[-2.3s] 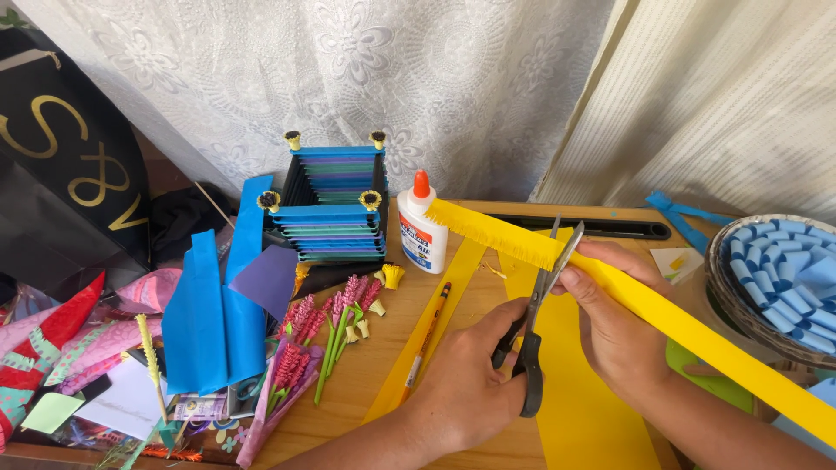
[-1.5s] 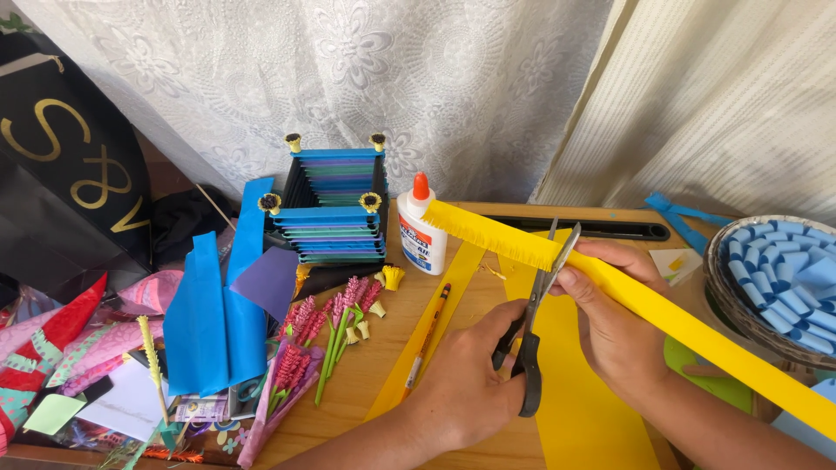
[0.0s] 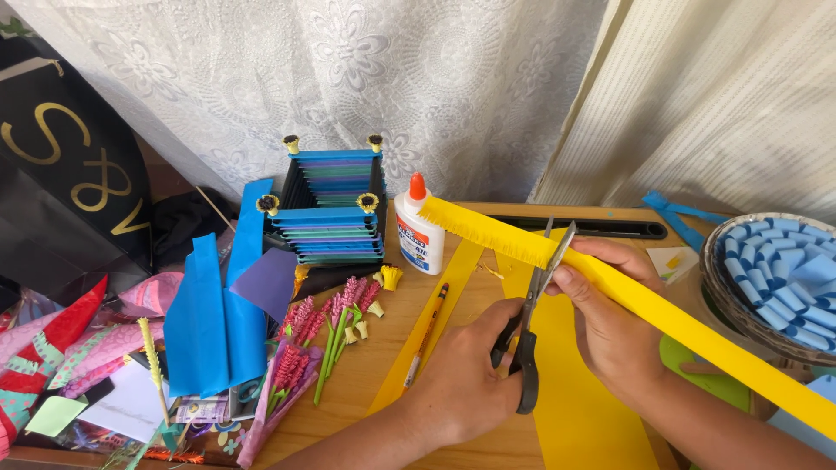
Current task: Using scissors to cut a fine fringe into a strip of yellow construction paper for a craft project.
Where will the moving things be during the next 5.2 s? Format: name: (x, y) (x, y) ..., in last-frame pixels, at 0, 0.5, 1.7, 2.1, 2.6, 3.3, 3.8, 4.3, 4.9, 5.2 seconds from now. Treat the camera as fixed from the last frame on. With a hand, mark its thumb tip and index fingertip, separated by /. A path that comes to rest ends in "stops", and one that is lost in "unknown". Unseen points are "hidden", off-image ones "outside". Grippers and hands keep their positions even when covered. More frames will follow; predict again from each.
left hand: (533, 368)/(543, 320) (527, 368)/(537, 316) (527, 371)/(540, 321) (520, 369)/(535, 325) (513, 369)/(532, 322) (534, 368)/(538, 332) (536, 370)/(546, 325) (535, 368)/(546, 324) (537, 371)/(549, 325) (530, 370)/(548, 327)

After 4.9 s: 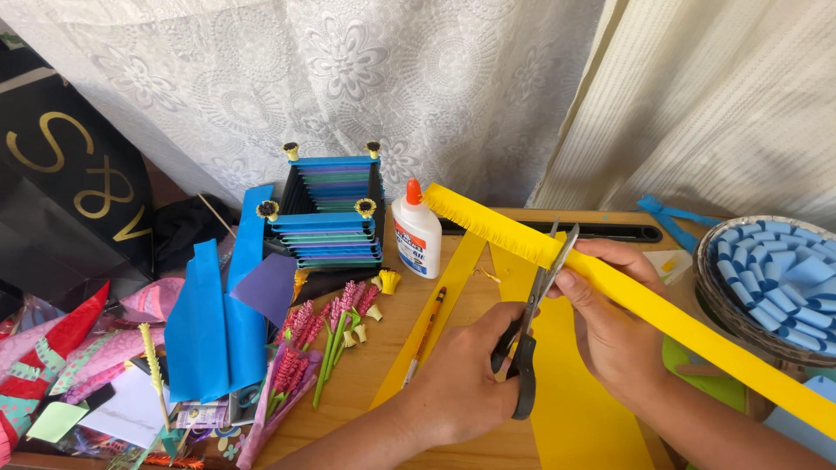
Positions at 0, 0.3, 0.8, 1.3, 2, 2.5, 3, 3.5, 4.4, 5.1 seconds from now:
black-handled scissors: (530, 309) (531, 311) (530, 311) (530, 312) (530, 313) (534, 309) (545, 307) (544, 304) (564, 315) (564, 315)
fringed yellow paper strip: (624, 291) (622, 288) (622, 287) (624, 284) (620, 288) (625, 289) (627, 276) (629, 284) (652, 296) (648, 289)
left hand: (532, 372)/(544, 326) (525, 371)/(543, 328) (532, 369)/(542, 323) (537, 372)/(544, 325) (532, 377)/(540, 334) (528, 372)/(543, 326) (547, 379)/(554, 308) (550, 372)/(556, 311) (559, 375)/(576, 328) (562, 376)/(576, 327)
right hand: (563, 280)/(579, 250) (564, 280)/(579, 249) (564, 279)/(579, 250) (562, 279)/(580, 249) (565, 274)/(578, 252) (569, 275)/(579, 251) (589, 266)/(589, 247) (579, 269)/(586, 254) (600, 283)/(608, 267) (603, 280)/(609, 264)

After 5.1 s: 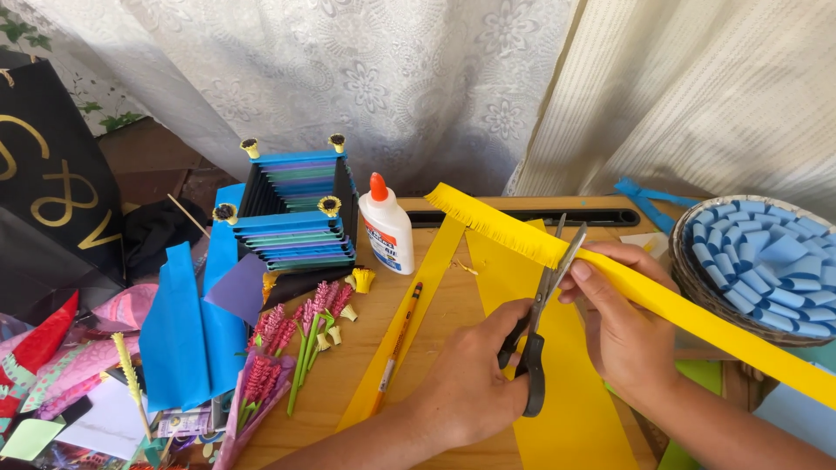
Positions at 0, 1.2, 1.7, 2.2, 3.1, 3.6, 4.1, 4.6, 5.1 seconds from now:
left hand: (537, 372)/(551, 320) (526, 374)/(547, 322) (544, 377)/(554, 325) (520, 373)/(545, 329) (533, 378)/(550, 325) (529, 380)/(546, 321) (526, 377)/(548, 326) (529, 377)/(550, 326) (526, 379)/(548, 338)

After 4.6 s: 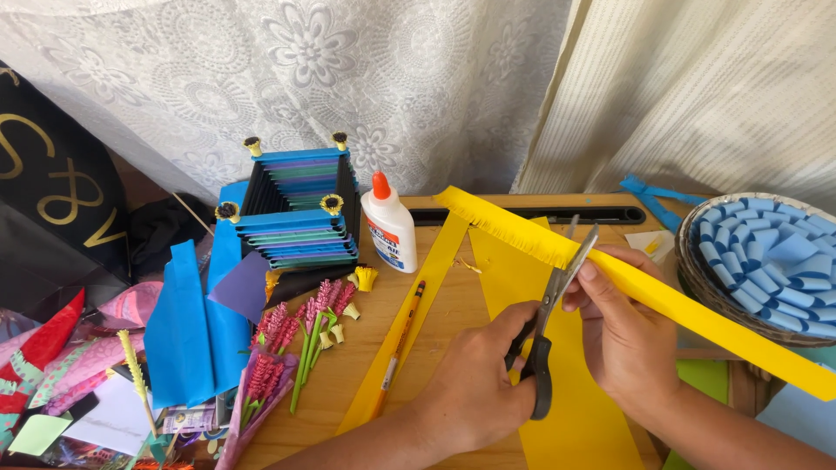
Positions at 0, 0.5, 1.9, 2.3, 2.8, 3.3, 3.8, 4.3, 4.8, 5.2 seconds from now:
black-handled scissors: (545, 309) (544, 311) (543, 311) (544, 314) (544, 310) (543, 313) (544, 313) (525, 298) (533, 313) (533, 316)
fringed yellow paper strip: (624, 277) (621, 277) (619, 277) (617, 277) (618, 276) (618, 278) (617, 277) (607, 268) (573, 271) (567, 270)
left hand: (532, 377)/(553, 325) (529, 379)/(552, 338) (531, 379)/(549, 328) (536, 384)/(554, 335) (527, 377)/(550, 337) (535, 376)/(555, 333) (538, 380)/(558, 333) (523, 366)/(535, 308) (509, 374)/(529, 336) (505, 377)/(528, 338)
right hand: (585, 271)/(591, 257) (583, 269)/(590, 256) (584, 272)/(590, 257) (583, 273)/(588, 257) (582, 271)/(589, 254) (581, 272)/(587, 257) (584, 272)/(589, 257) (615, 248)/(570, 224) (582, 286)/(552, 294) (574, 283)/(561, 307)

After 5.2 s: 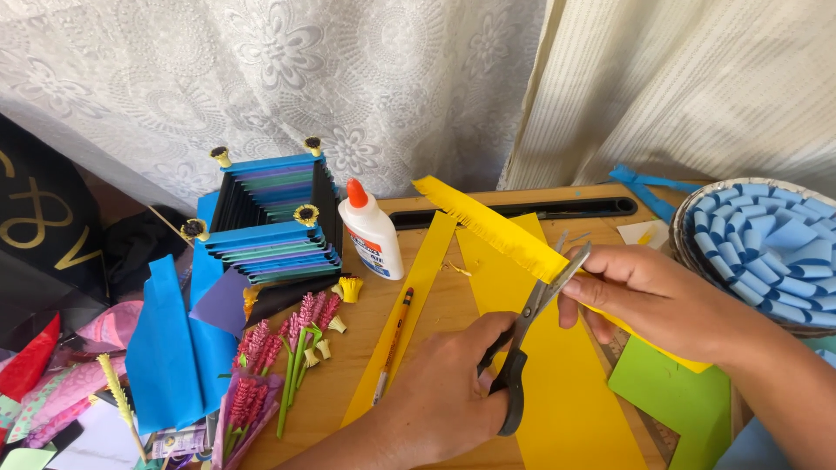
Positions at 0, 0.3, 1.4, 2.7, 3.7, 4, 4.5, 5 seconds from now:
right hand: (567, 282)/(555, 308) (565, 282)/(558, 311) (566, 285)/(565, 322) (566, 286)/(567, 321) (569, 288)/(563, 317) (568, 291)/(553, 310) (570, 289)/(569, 325) (571, 289)/(562, 315)

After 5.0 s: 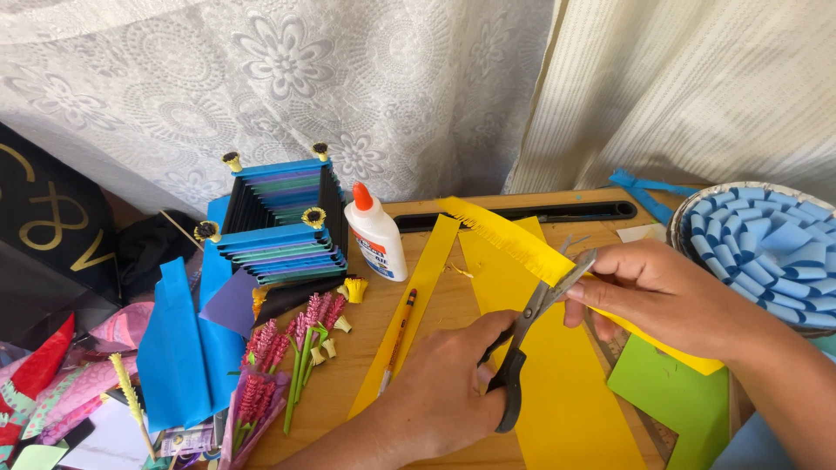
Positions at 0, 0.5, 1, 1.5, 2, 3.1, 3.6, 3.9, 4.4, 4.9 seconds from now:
black-handled scissors: (525, 320) (526, 320) (527, 320) (527, 321) (527, 320) (522, 319) (513, 309) (506, 298) stops
fringed yellow paper strip: (559, 270) (559, 271) (559, 270) (558, 269) (558, 268) (563, 265) (616, 218) (612, 231) (610, 237) (602, 240)
left hand: (501, 385)/(526, 330) (495, 385)/(527, 330) (499, 383)/(532, 339) (499, 386)/(530, 338) (505, 383)/(529, 341) (493, 389)/(508, 303) (463, 346)/(485, 273) (453, 321)/(475, 257) (461, 307)/(484, 263) (459, 307)/(482, 263)
right hand: (569, 288)/(560, 314) (569, 290)/(555, 311) (569, 291)/(557, 315) (569, 291)/(561, 318) (570, 289)/(561, 316) (579, 288)/(562, 314) (618, 228)/(571, 226) (580, 280)/(566, 221) (562, 296)/(562, 226) (562, 299)/(557, 216)

